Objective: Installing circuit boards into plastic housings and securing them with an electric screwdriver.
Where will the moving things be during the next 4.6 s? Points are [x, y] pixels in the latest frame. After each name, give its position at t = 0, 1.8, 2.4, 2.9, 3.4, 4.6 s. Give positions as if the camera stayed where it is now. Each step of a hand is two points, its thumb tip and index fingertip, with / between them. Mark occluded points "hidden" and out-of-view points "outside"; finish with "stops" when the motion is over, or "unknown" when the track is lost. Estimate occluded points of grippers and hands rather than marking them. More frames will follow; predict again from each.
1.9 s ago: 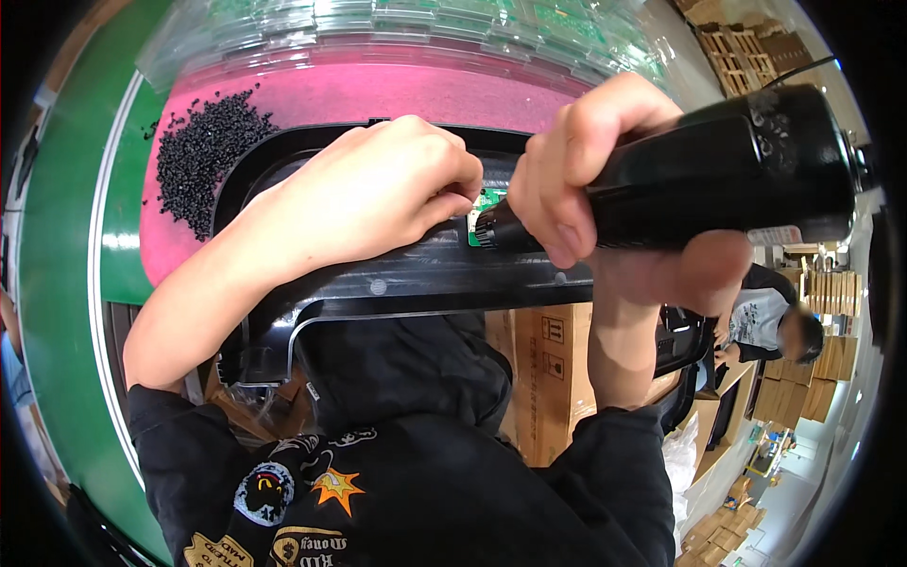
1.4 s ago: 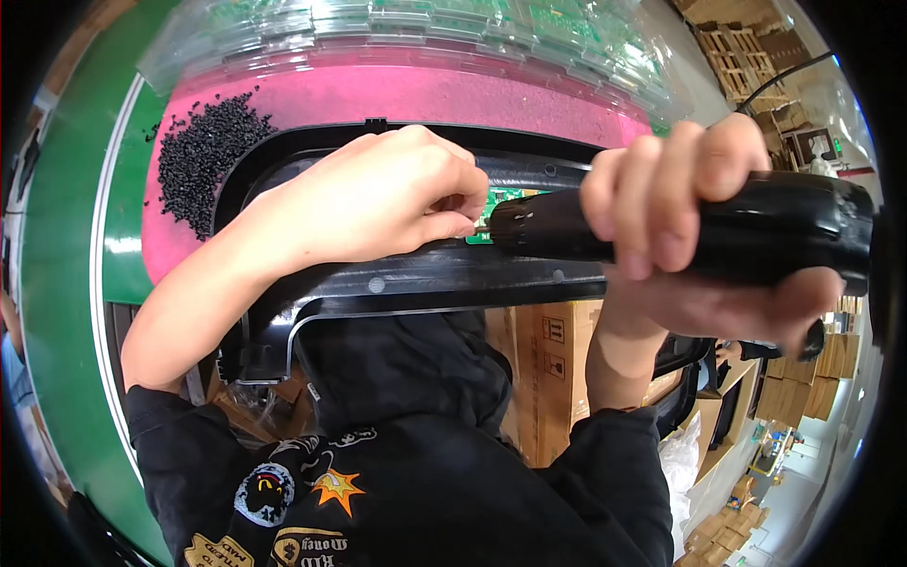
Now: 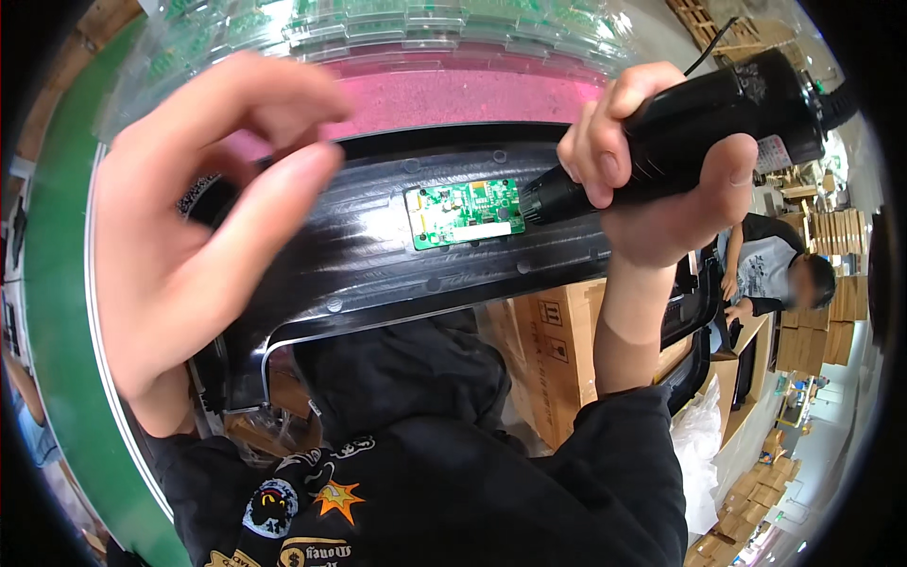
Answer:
black electric screwdriver: [680, 139] [516, 80] stops
black plastic housing: hidden [686, 295] [463, 272] [391, 230] [391, 231] [366, 233]
green circuit board: hidden hidden hidden hidden outside [379, 203]
left hand: [302, 149]/[311, 126] [75, 388]/[70, 350] [538, 427]/[564, 407] [463, 313]/[449, 302] [426, 301]/[425, 292] [336, 251]/[325, 185]
right hand: [766, 147]/[604, 90] [692, 293]/[688, 283] [647, 309]/[655, 310] [230, 21]/outside [193, 7]/outside [438, 222]/[427, 159]

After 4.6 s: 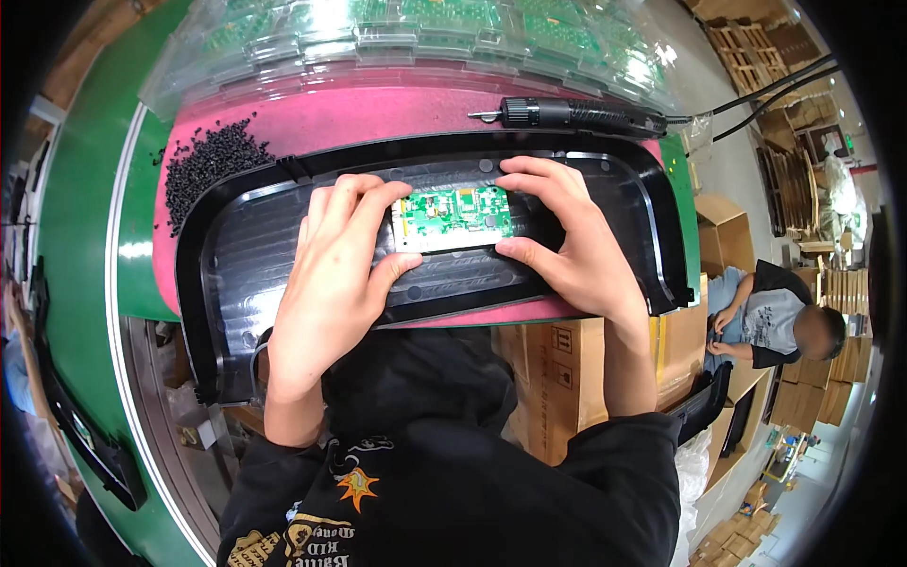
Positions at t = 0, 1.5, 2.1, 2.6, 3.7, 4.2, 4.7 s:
black electric screwdriver: [578, 115] [576, 113] [585, 53] [576, 170] [649, 161] [644, 131] [622, 109]
bunch of small black screws: hidden [197, 188] [254, 143] [374, 177] [477, 172] hidden hidden
left hand: [402, 257]/[405, 191] [197, 199]/[193, 182] [252, 148]/[250, 135] [358, 177]/[361, 173] [379, 199]/[376, 192] [387, 253]/[387, 239] [378, 252]/[377, 240]
right hand: [506, 246]/[506, 184] [647, 122]/[639, 106] [661, 9]/outside [843, 211]/[703, 45] [788, 150]/[655, 75] [675, 86]/[594, 73] [642, 60]/[557, 59]

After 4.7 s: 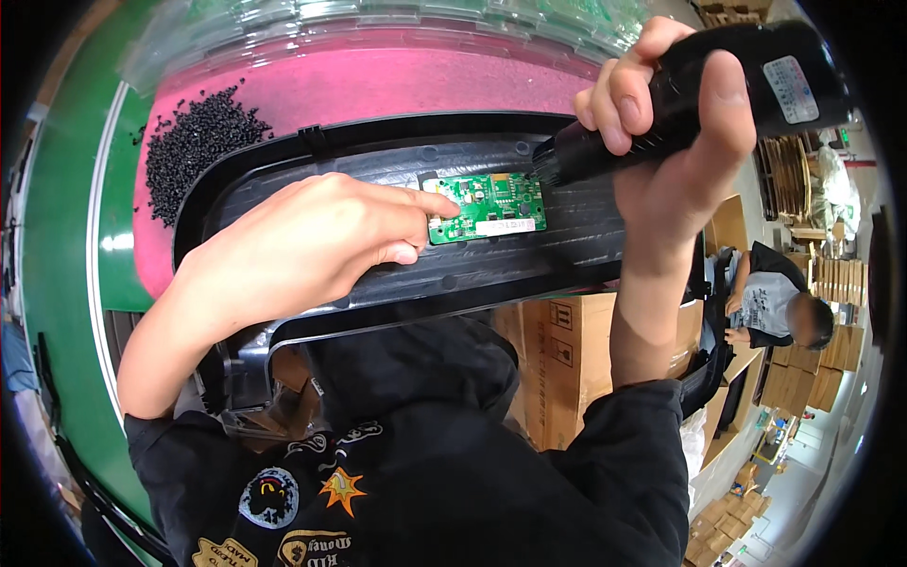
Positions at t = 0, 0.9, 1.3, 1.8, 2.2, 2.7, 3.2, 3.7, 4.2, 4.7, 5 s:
black electric screwdriver: [687, 106] [656, 198] [643, 91] [643, 111] [649, 198] [660, 183] [637, 202] [663, 168] [673, 242] [725, 238] [735, 205]
left hand: [403, 252]/[402, 238] [388, 205]/[393, 210] [389, 175]/[360, 182] [386, 202]/[380, 191] [411, 214]/[407, 189] [392, 150]/[364, 173] [387, 167]/[373, 166] [399, 221]/[384, 196] [420, 255]/[402, 213] [405, 268]/[430, 189] [388, 244]/[405, 188]

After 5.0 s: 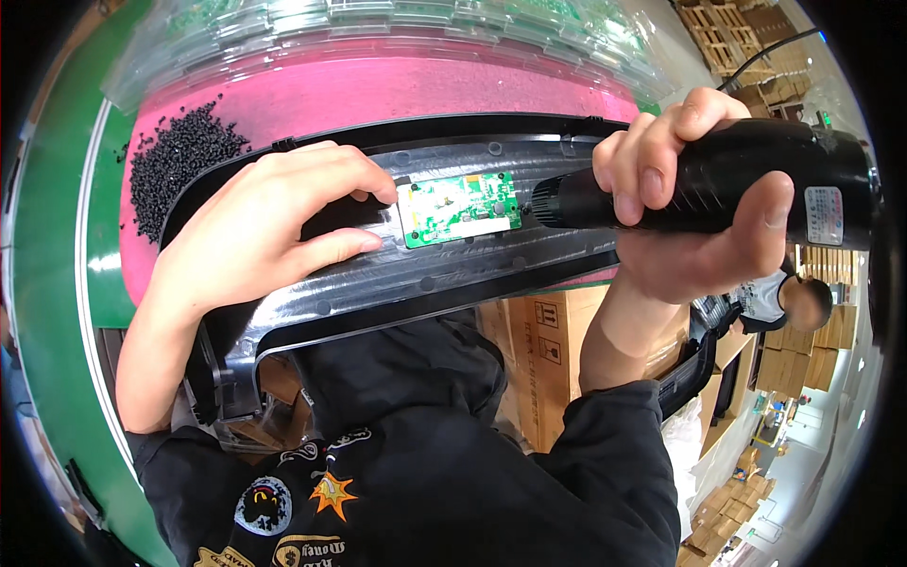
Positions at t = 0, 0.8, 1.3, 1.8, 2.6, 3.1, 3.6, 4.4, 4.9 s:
black electric screwdriver: [701, 184] [685, 129] [545, 73] stops
black plastic housing: [418, 234] [418, 234] [417, 245] [15, 319] [45, 412] stops
green circuit board: [459, 207] [459, 207] [495, 215] [230, 314] [41, 415] stops
black plastic housing: hidden hidden hidden hidden [675, 296] [509, 159] [445, 155] [423, 228] [404, 241]
left hand: [364, 246]/[377, 192] [153, 277]/[152, 303] [239, 408]/[261, 321] [70, 458]/[56, 400] [52, 316]/[62, 278] [190, 206]/[208, 168] [187, 213]/[191, 191] [135, 285]/[178, 278] [112, 315]/[145, 320]
right hand: [804, 191]/[673, 100] [768, 144]/[620, 75] [694, 78]/[658, 55] [719, 236]/[733, 244] [698, 296]/[695, 298] [670, 289]/[676, 283] [593, 259]/[601, 259] outside outside

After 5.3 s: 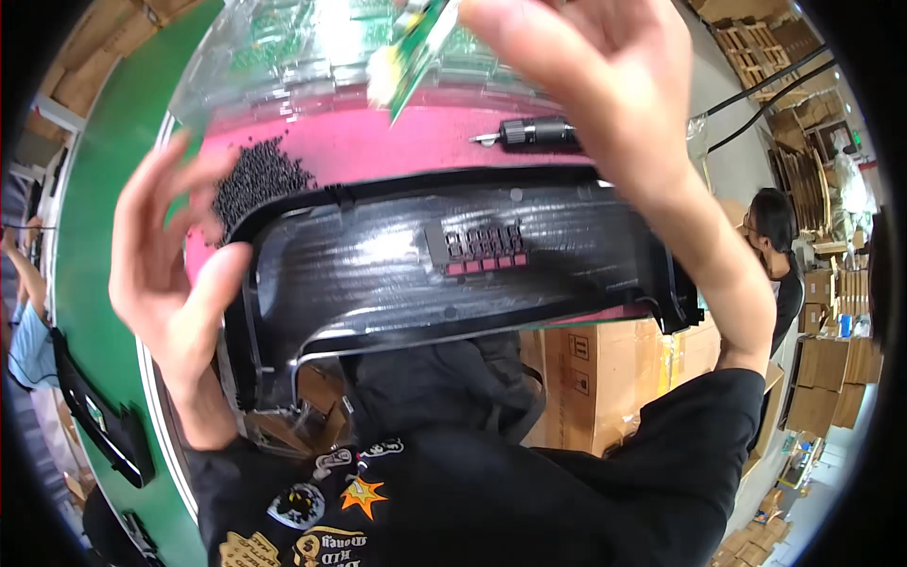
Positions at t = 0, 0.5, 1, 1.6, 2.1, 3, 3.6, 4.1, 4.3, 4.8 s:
black electric screwdriver: [560, 135] [560, 135] [560, 135] [560, 135] [560, 135] [443, 39] [469, 76] [435, 74] [435, 77] [424, 77]
green circuit board: [418, 50] [500, 160] [451, 209] [435, 200] [417, 175] stops
bunch of small black screws: hidden hidden hidden hidden [240, 152] [366, 118] [408, 126] [379, 124] [379, 126] [365, 129]
left hand: [234, 224]/[180, 138] [415, 224]/[428, 138] [395, 239]/[403, 184] [380, 238]/[389, 174] [232, 158]/[236, 134] [328, 119]/[332, 103] [387, 119]/[396, 109] [393, 159]/[396, 145] [392, 161]/[394, 147] [373, 157]/[377, 144]
right hand: outside [517, 217]/[564, 89] [499, 235]/[502, 179] [491, 230]/[488, 161] [624, 117]/[630, 76] outside [748, 118]/[649, 38] [717, 96]/[608, 25] [727, 98]/[598, 25] [684, 92]/[536, 20]

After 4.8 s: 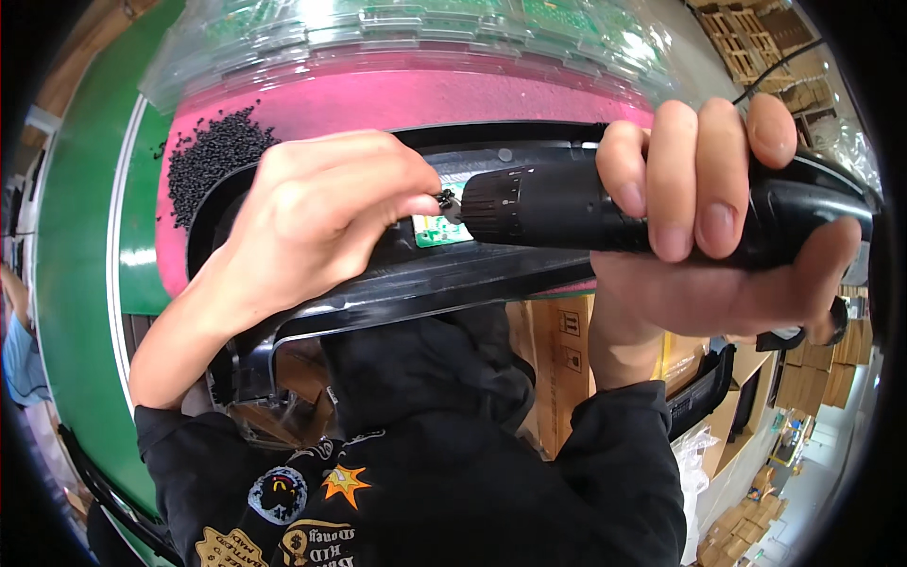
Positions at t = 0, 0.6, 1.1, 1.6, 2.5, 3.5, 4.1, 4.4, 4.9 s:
black electric screwdriver: [652, 210] [683, 126] [655, 88] [637, 92] [587, 107] [582, 176] [599, 232] [597, 200] [572, 147]
bunch of small black screws: [446, 200] hidden hidden hidden hidden [423, 181] hidden hidden hidden
left hand: [413, 200]/[419, 184] [419, 233]/[418, 218] [411, 235]/[398, 221] [432, 242]/[428, 210] [402, 146]/[399, 141] [425, 206]/[418, 189] [394, 141]/[399, 140] [406, 125]/[406, 125] [401, 160]/[401, 123]
right hand: [850, 312]/[780, 162] [731, 84]/[655, 67] [616, 43]/[574, 51] unknown

